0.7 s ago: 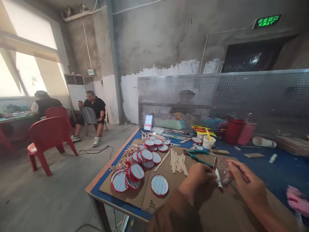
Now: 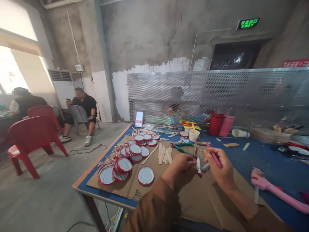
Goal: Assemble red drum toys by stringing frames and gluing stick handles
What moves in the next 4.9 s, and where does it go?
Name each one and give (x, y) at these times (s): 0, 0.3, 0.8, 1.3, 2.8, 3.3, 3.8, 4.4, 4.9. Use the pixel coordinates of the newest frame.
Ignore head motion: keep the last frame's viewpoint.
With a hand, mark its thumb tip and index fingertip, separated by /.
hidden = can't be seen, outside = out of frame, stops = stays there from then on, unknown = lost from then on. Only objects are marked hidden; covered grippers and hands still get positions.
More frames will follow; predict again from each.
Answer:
pink pen-shaped tool: (215, 159) (211, 167) (217, 165) (212, 168) (204, 168) stops
small wooden stick: (196, 153) (190, 151) stops
left hand: (196, 163)/(196, 166) (191, 161)/(192, 162) (190, 160)/(190, 164) stops
right hand: (205, 152)/(207, 150) (200, 160)/(199, 160) (207, 156)/(201, 160) (201, 159)/(198, 163) (195, 162)/(193, 164) stops

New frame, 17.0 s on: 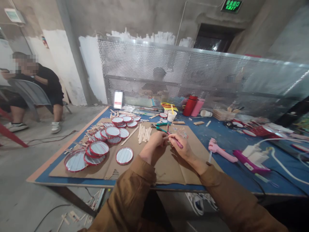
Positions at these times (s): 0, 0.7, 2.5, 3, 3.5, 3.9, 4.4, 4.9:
pink pen-shaped tool: (178, 143) (180, 142) (185, 140) (185, 140) (188, 140) (183, 142) (184, 127) (183, 127)
right hand: (171, 139)/(169, 139) (172, 138)/(170, 138) (178, 135)/(175, 136) (178, 134)/(176, 135) (180, 133)/(177, 134) (175, 135)/(173, 136) (177, 123)/(177, 122) (176, 126)/(177, 124)

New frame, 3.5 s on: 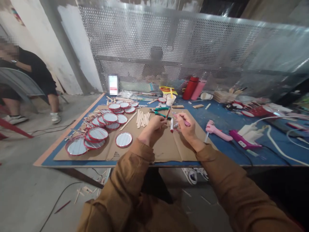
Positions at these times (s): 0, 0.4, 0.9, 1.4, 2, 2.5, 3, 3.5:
pink pen-shaped tool: (186, 122) (181, 124) (183, 109) (181, 110) (185, 110) (182, 110) (183, 111) (179, 109)
right hand: (178, 116)/(176, 117) (173, 118)/(171, 119) (176, 106)/(176, 105) (174, 110)/(176, 107) (178, 109)/(180, 107) (175, 111)/(176, 108) (176, 110)/(176, 108) (186, 104)/(176, 110)

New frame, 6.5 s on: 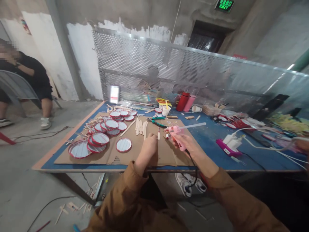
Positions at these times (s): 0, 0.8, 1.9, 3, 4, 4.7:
pink hot glue gun: (176, 135) hidden (169, 135) (170, 136) stops
left hand: (156, 139)/(159, 138) (162, 146)/(160, 143) (164, 147)/(160, 147) stops

